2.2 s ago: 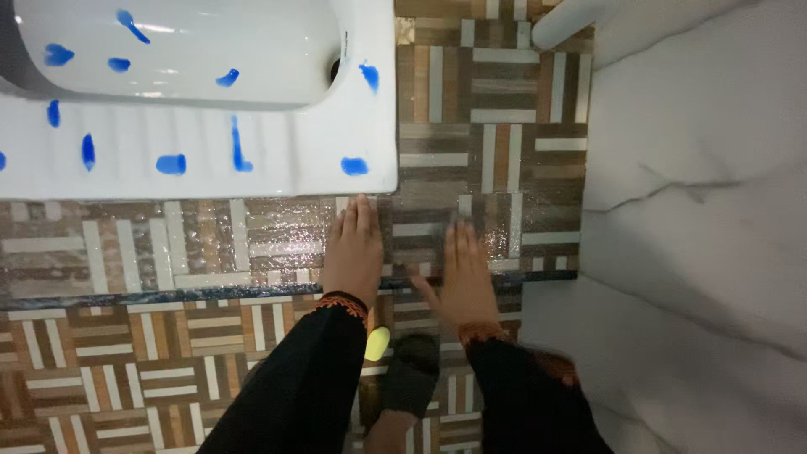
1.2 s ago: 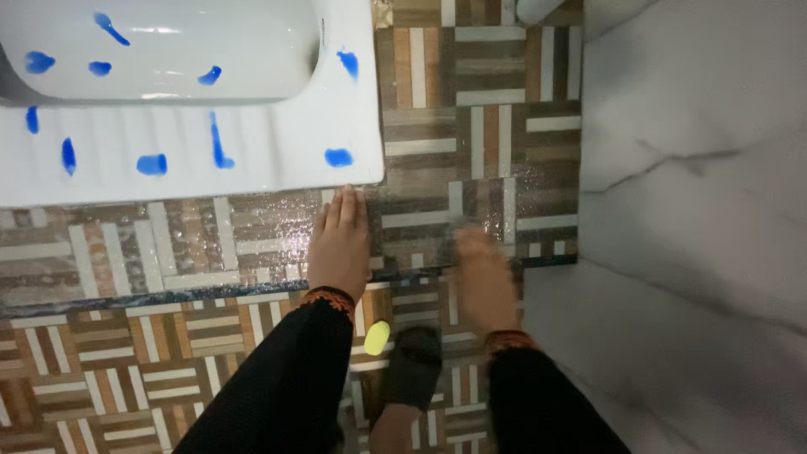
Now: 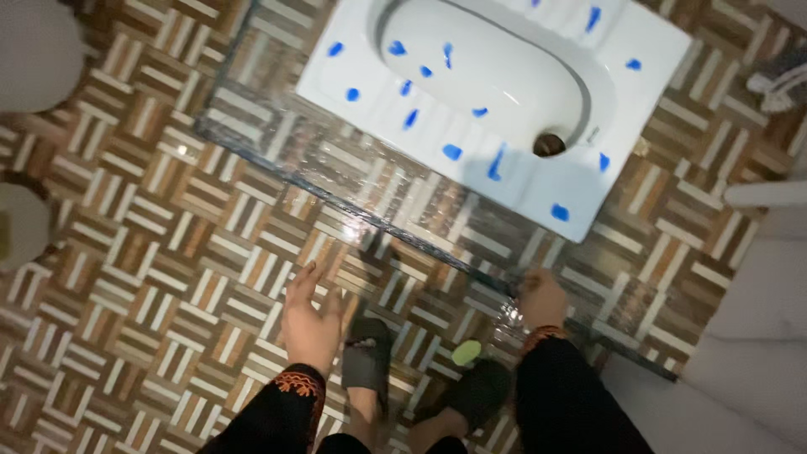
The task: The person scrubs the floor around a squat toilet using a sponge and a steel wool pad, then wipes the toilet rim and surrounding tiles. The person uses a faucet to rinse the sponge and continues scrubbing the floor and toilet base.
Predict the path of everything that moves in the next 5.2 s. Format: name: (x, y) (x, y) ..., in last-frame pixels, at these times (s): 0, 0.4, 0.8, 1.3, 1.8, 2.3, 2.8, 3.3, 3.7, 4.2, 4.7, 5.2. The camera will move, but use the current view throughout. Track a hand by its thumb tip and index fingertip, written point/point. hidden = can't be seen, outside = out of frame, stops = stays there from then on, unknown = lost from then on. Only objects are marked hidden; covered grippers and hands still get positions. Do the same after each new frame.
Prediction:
grey steel wool scrubbing pad: (517, 285) (476, 262) hidden hidden hidden hidden hidden outside outside (122, 136) (258, 144) (289, 169)
left hand: (335, 289)/(323, 263) (281, 308)/(265, 278) unknown
right hand: (524, 283)/(529, 273) (491, 250)/(486, 239) unknown

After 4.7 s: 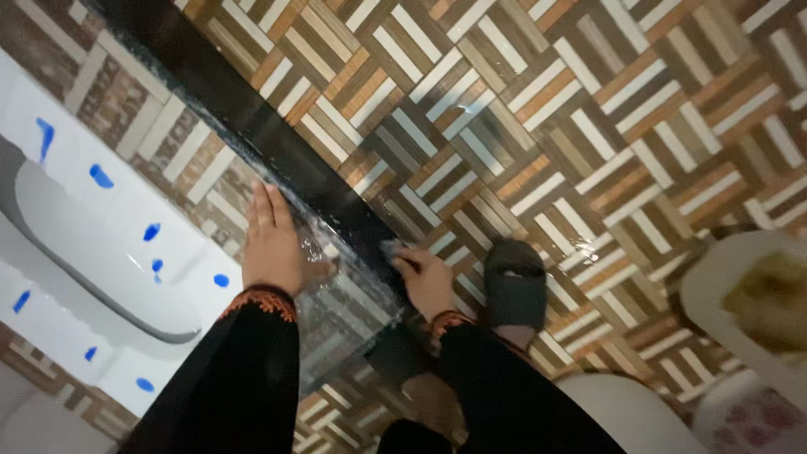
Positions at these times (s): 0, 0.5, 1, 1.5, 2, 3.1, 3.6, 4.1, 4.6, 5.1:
grey steel wool scrubbing pad: (393, 251) (376, 210) (411, 248) (395, 229) (398, 231) (393, 221) (345, 188) (314, 167) (326, 173) (335, 188)
right hand: (398, 256)/(399, 249) (381, 224)/(372, 210) (409, 248)/(404, 236) (391, 230)/(384, 221) (395, 235)/(390, 228) (401, 245)/(396, 235) (361, 211)/(353, 199) (349, 210)/(335, 192) (350, 205)/(343, 188) (353, 205)/(343, 188)

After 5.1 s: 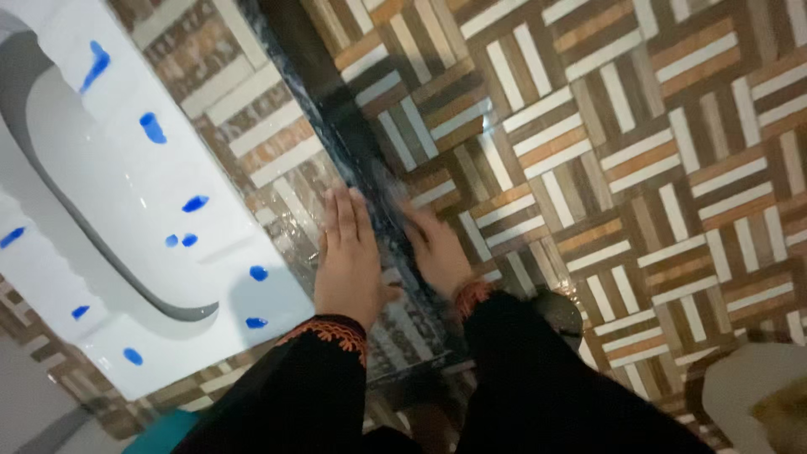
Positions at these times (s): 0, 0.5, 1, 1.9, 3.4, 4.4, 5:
grey steel wool scrubbing pad: (398, 199) (404, 224) (444, 285) (447, 288) (455, 281) (452, 274) (409, 209)
left hand: (400, 290)/(352, 189) (398, 290)/(350, 188) (400, 294)/(349, 187) (396, 288)/(349, 185) (404, 290)/(352, 182) (407, 292)/(352, 179) (328, 203)/(261, 81)
right hand: (414, 222)/(406, 200) (417, 249)/(408, 226) (446, 296)/(431, 268) (456, 312)/(449, 291) (458, 305)/(452, 282) (452, 288)/(442, 267) (414, 233)/(409, 214)

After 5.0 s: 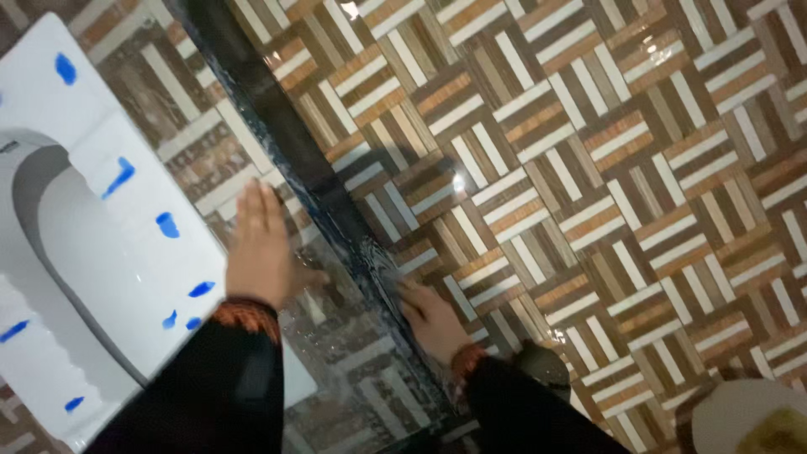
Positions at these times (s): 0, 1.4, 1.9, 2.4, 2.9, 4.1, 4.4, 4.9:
grey steel wool scrubbing pad: (396, 281) (392, 260) (366, 237) (364, 234) (380, 242) (347, 173) (386, 244) (372, 217)
left hand: (324, 283)/(267, 186) (302, 254)/(252, 162) (295, 255)/(254, 165) (295, 249)/(257, 166) (301, 248)/(255, 161) (286, 233)/(252, 152) (300, 247)/(252, 156) (295, 243)/(254, 160)
right hand: (403, 303)/(397, 286) (382, 245)/(372, 230) (360, 238)/(355, 227) (360, 244)/(349, 219) (364, 230)/(354, 217) (354, 186)/(352, 178) (383, 244)/(379, 235) (377, 219)/(363, 205)

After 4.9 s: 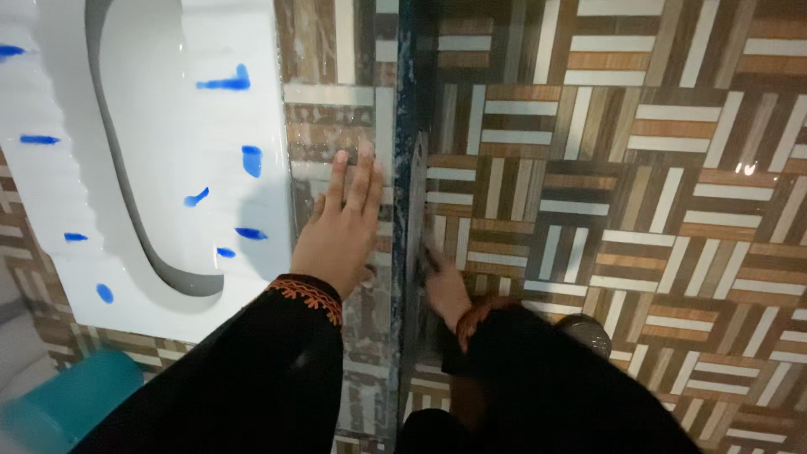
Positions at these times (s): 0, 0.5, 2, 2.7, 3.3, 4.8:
grey steel wool scrubbing pad: (429, 240) (425, 234) (429, 69) (433, 169) (436, 92) (443, 37)
left hand: (360, 263)/(373, 169) (363, 258)/(380, 164) (378, 104)/outside (379, 100)/outside (359, 69)/outside outside
right hand: (432, 248)/(427, 222) (423, 240)/(420, 217) (423, 125)/(424, 93) (433, 182)/(430, 152) (433, 126)/(431, 110) (451, 42)/(454, 17)

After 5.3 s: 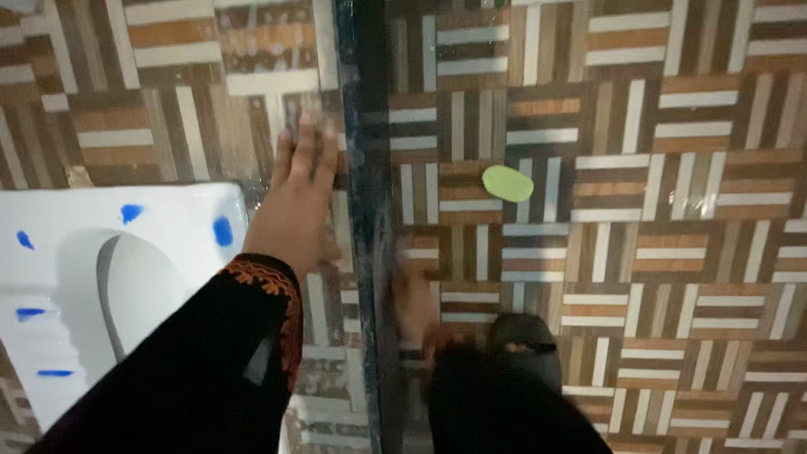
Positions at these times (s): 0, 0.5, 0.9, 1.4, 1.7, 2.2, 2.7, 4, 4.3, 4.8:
grey steel wool scrubbing pad: (401, 252) (399, 262) (397, 273) (399, 280) (391, 249) (392, 255) (398, 254) (381, 76) (381, 10) outside
left hand: (331, 250)/(329, 129) (332, 255)/(333, 131) (330, 249)/(332, 127) (335, 254)/(335, 130) (333, 253)/(334, 129) (331, 256)/(332, 129) (337, 255)/(336, 129) (318, 138)/outside (321, 134)/outside (318, 127)/outside
right hand: (395, 253)/(397, 225) (396, 247)/(393, 240) (392, 259)/(388, 240) (394, 279)/(392, 252) (383, 259)/(387, 230) (387, 270)/(389, 241) (392, 261)/(391, 234) (372, 118)/(379, 87) (378, 65)/(385, 51) (377, 5)/(368, 14)

